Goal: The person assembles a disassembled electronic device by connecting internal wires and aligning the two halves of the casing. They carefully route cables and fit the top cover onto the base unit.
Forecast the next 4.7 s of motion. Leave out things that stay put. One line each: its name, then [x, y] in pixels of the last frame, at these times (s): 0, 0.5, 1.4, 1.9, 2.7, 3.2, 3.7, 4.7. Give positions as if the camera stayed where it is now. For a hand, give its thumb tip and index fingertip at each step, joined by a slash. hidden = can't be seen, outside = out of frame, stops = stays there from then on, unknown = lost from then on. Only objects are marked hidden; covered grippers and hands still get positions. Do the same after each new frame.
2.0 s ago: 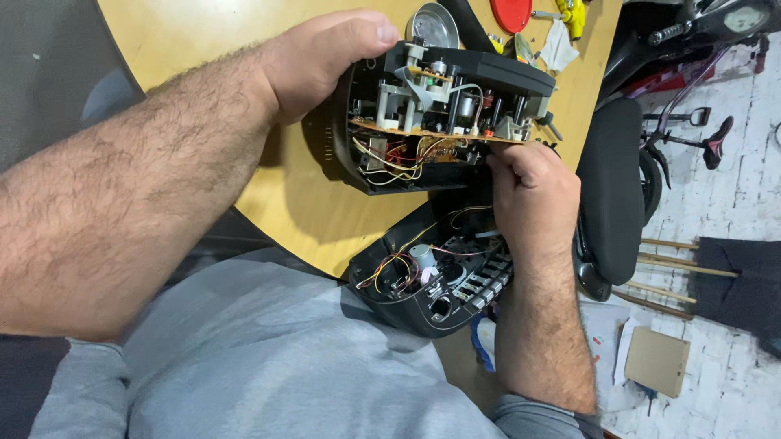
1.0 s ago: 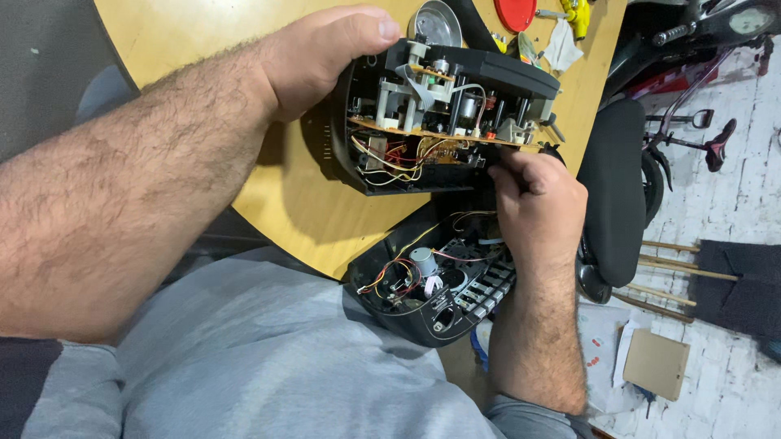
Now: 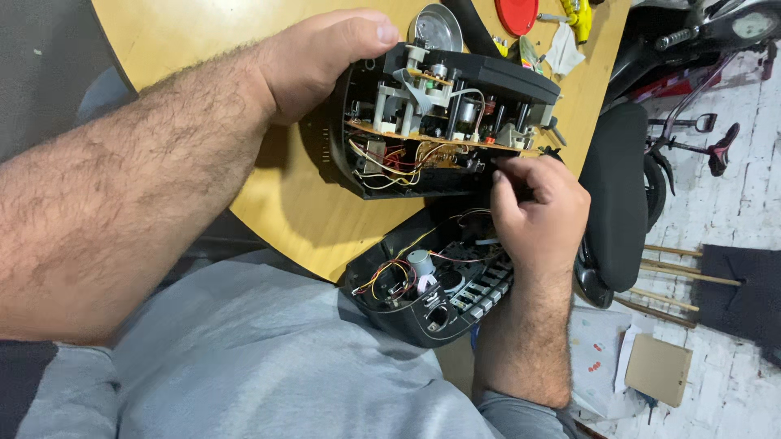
left hand: [389, 36]/[391, 74] [391, 31]/[407, 81] [393, 37]/[397, 71] [393, 49]/[392, 75] [394, 47]/[384, 76] [397, 47]/[383, 77] [396, 50]/[388, 75] [377, 53]/[384, 70]
right hand: [504, 174]/[501, 168] [497, 170]/[494, 161] [513, 178]/[490, 160] [514, 177]/[490, 152] [508, 167]/[500, 167] [506, 164]/[496, 172] [493, 172]/[490, 160] [521, 169]/[513, 161]

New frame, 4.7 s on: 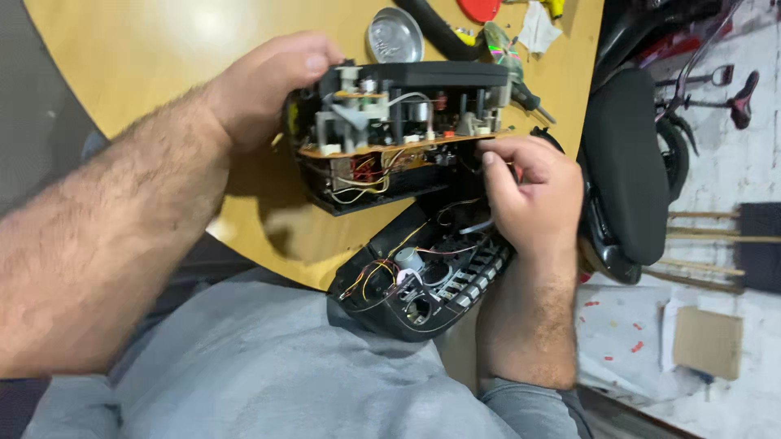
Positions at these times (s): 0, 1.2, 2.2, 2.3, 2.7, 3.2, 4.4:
black player base with circuit board and CD tray: [400, 132] [409, 142] [419, 162] [418, 162] [402, 148] [403, 149] [414, 174]
grey ribbon cable with white connector: [476, 228] hidden [481, 235] [482, 237] [514, 236] [493, 214] [488, 197]
left hand: [323, 69]/[338, 83] [314, 121]/[346, 97] [298, 182]/[348, 118] [300, 179]/[348, 117] [312, 118]/[345, 97] [313, 120]/[342, 100] [331, 184]/[356, 130]
right hand: [492, 156]/[483, 149] [497, 212]/[488, 202] [496, 238]/[511, 243] [499, 240]/[508, 249] [527, 237]/[539, 244] [509, 225]/[503, 220] [509, 197]/[502, 191]

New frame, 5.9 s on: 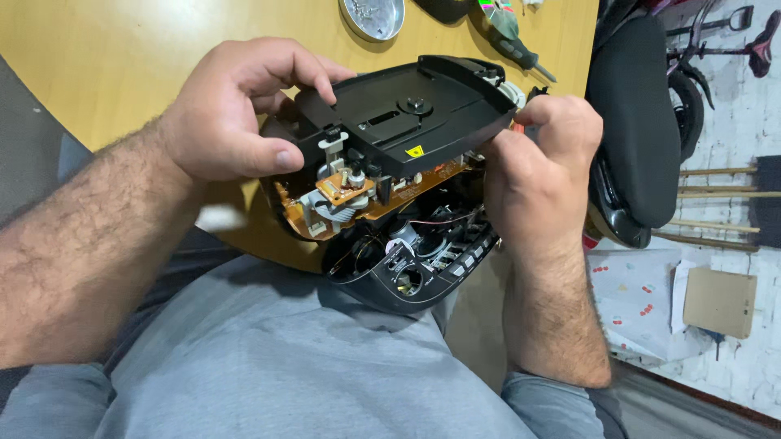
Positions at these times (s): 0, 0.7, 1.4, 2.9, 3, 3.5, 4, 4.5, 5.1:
black player base with circuit board and CD tray: [388, 141] [393, 155] [406, 146] [393, 147] [393, 146] [385, 142] [392, 151] [391, 147] [387, 140]
grey ribbon cable with white connector: hidden hidden hidden [476, 158] [475, 157] [474, 146] [475, 150] [476, 154] [481, 179]
left hand: [302, 159]/[328, 99] [315, 205]/[330, 127] [328, 198]/[334, 117] [303, 170]/[323, 109] [304, 169]/[324, 107] [288, 136]/[317, 89] [311, 177]/[326, 112] [309, 177]/[328, 113] [287, 137]/[323, 90]
right hand: [494, 118]/[481, 126] [524, 139]/[503, 156] [503, 174]/[481, 159] [512, 138]/[500, 148] [511, 138]/[497, 146] [500, 126]/[493, 137] [499, 126]/[505, 131] [488, 126]/[489, 115] [501, 136]/[487, 141]

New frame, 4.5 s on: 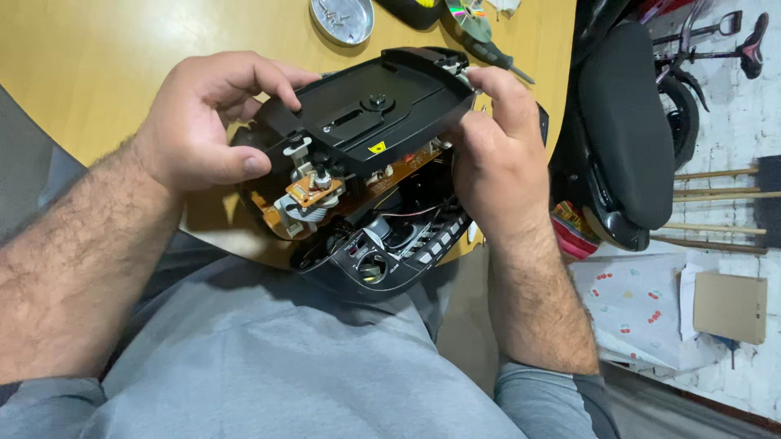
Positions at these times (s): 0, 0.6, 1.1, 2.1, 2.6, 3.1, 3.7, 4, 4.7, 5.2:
grey ribbon cable with white connector: [443, 145] [453, 169] [457, 166] [455, 166] [454, 164] [451, 163] [453, 164] [454, 166] [455, 174] [478, 195]
left hand: [271, 164]/[293, 106] [245, 123]/[288, 85] [240, 133]/[287, 93] [250, 130]/[290, 96] [253, 136]/[293, 102] [255, 137]/[291, 101] [259, 139]/[296, 102] [261, 139]/[296, 103] [261, 173]/[309, 104] [258, 159]/[304, 94]
right hand: [454, 118]/[451, 106] [464, 125]/[450, 130] [455, 117]/[443, 130] [471, 118]/[450, 132] [464, 116]/[452, 131] [460, 114]/[456, 122] [455, 123]/[453, 129] [459, 119]/[455, 121] [460, 132]/[464, 134] [469, 170]/[491, 123]

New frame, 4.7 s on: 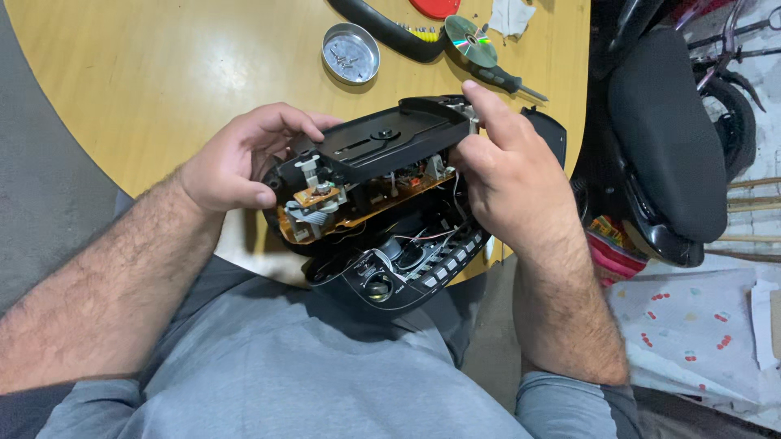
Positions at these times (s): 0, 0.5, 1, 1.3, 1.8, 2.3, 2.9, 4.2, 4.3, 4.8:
black player base with circuit board and CD tray: [369, 167] [369, 164] [361, 160] [359, 154] [353, 153] [351, 152] [357, 158] [348, 148] stops
black top cover with cassette mechanism and buttons: [400, 252] [400, 252] [415, 255] [418, 257] [411, 266] [407, 244] stops
grey ribbon cable with white connector: [456, 193] [471, 211] stops
red, yellow and black wire bundle with white connector: hidden hidden [442, 208] [442, 208] [442, 208] [461, 187] hidden [481, 187] [484, 186] [474, 185]
left hand: [273, 201]/[317, 138] [268, 189]/[314, 129] [254, 187]/[299, 133] [257, 164]/[295, 126] [250, 157]/[290, 124] [253, 155]/[292, 123] [254, 163]/[298, 128] [240, 137]/[288, 115] [239, 139]/[289, 115] [231, 142]/[281, 116]
right hand: [461, 153]/[464, 155] [474, 189]/[492, 142] [466, 207]/[478, 180] [482, 221]/[491, 201] [478, 225]/[457, 199] [474, 193]/[489, 186] [469, 204]/[457, 200] [504, 184]/[488, 184] [502, 185]/[497, 173] [501, 182]/[475, 169]

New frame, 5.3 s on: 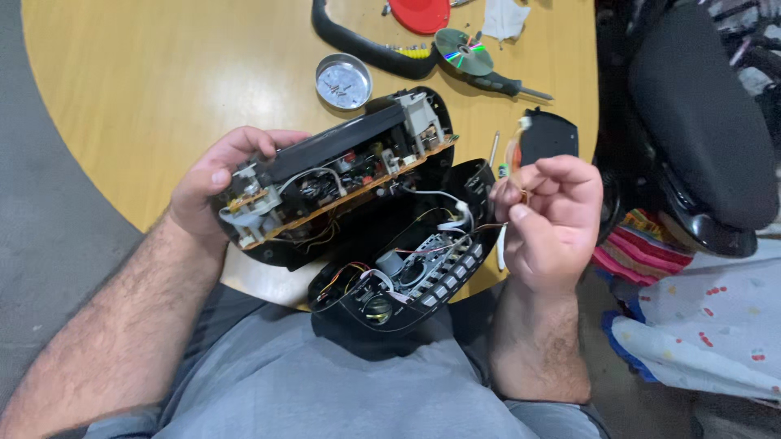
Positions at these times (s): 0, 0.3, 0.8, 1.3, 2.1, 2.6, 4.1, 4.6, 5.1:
black player base with circuit board and CD tray: [334, 177] [339, 189] [337, 195] [338, 195] [336, 195] [343, 203] [347, 193] stops
red, yellow and black wire bundle with white connector: [514, 165] [511, 209] [534, 218] [529, 195] [472, 193] hidden [471, 241] [480, 245] hidden
left hand: [226, 185]/[276, 155] [226, 207]/[280, 164] [234, 199]/[280, 165] [234, 201]/[281, 166] [233, 200]/[282, 167] [235, 210]/[280, 174] [239, 216]/[293, 169] [241, 211]/[294, 166] [270, 226]/[293, 171]
right hand: [509, 202]/[549, 168] [509, 224]/[521, 215] [549, 213]/[546, 208] [543, 203]/[535, 191] [473, 185]/[469, 185] [501, 207]/[497, 185] [472, 228]/[466, 227] [473, 247]/[457, 242] [447, 216]/[443, 208]

